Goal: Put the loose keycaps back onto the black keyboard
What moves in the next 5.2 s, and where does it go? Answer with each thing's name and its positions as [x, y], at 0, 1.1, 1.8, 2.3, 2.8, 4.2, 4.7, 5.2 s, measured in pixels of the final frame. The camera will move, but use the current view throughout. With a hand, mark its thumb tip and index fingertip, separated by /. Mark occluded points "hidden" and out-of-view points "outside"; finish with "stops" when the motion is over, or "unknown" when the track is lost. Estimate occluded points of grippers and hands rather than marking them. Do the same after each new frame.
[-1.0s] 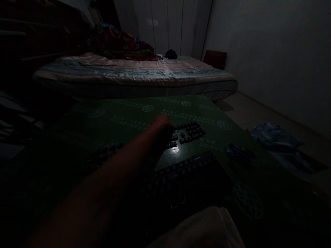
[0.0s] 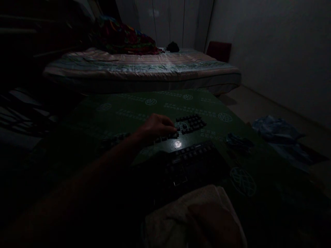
beige cloth: [186, 215] [197, 245] [195, 247] outside outside outside [205, 227] [202, 234]
small black keycap: [176, 130] [178, 193] [178, 192] [178, 193] [176, 200] [174, 199] [177, 211] [178, 209]
right hand: [188, 220]/[184, 207] [180, 218]/[176, 198] [182, 206]/[176, 194] [182, 203]/[179, 195] [181, 202]/[179, 196] [179, 206]/[178, 198] [180, 226]/[176, 212] outside

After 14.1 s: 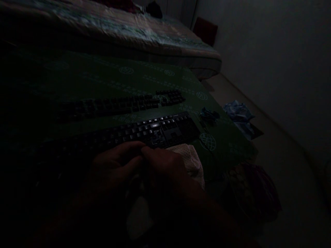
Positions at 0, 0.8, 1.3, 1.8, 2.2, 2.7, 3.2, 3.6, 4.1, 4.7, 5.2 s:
beige cloth: [184, 165] [173, 180] [173, 173] [171, 175] [171, 175] [171, 175] [167, 176] stops
left hand: [144, 154]/[143, 148] [157, 168]/[163, 162] [154, 171]/[162, 165] [155, 172]/[161, 169] [156, 172]/[162, 166] [154, 171]/[162, 166] [152, 160]/[158, 152] [162, 153]/[162, 142] [163, 152]/[163, 140] [162, 151]/[163, 140] [159, 152]/[163, 146]
right hand: [144, 165]/[141, 154] [180, 138]/[175, 128] [176, 122]/[172, 115] [163, 140]/[157, 130] [161, 141]/[155, 132] [160, 142]/[155, 132] [159, 142]/[155, 133] [160, 139]/[155, 132] [160, 139]/[155, 133] [160, 141]/[157, 135] [161, 138]/[156, 134]

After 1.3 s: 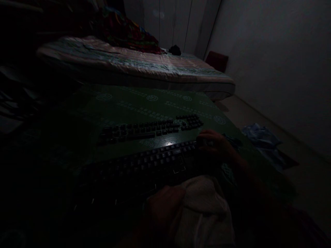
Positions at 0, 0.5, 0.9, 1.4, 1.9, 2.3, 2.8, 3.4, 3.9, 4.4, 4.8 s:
left hand: [181, 206]/[189, 198] [183, 207]/[188, 203] [183, 207]/[188, 199] [182, 206]/[189, 199] [182, 193]/[186, 183] [188, 182]/[187, 169] [188, 181]/[187, 168] [187, 179]/[187, 167] [185, 181]/[188, 174] [185, 181]/[187, 174] [186, 180]/[188, 171]
right hand: [200, 148]/[196, 140] [186, 166]/[180, 155] [184, 166]/[178, 156] [183, 167]/[178, 156] [182, 167]/[178, 157] [182, 164]/[178, 156] [183, 164]/[178, 158] [184, 166]/[180, 159] [184, 163]/[180, 159] stops

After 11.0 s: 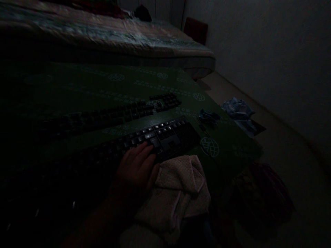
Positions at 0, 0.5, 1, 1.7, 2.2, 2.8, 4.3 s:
left hand: [157, 165]/[156, 157] [154, 166]/[155, 160] [152, 168]/[155, 160] [155, 166]/[156, 155] [155, 165]/[156, 154] [156, 164]/[156, 154] [155, 163]/[156, 151]

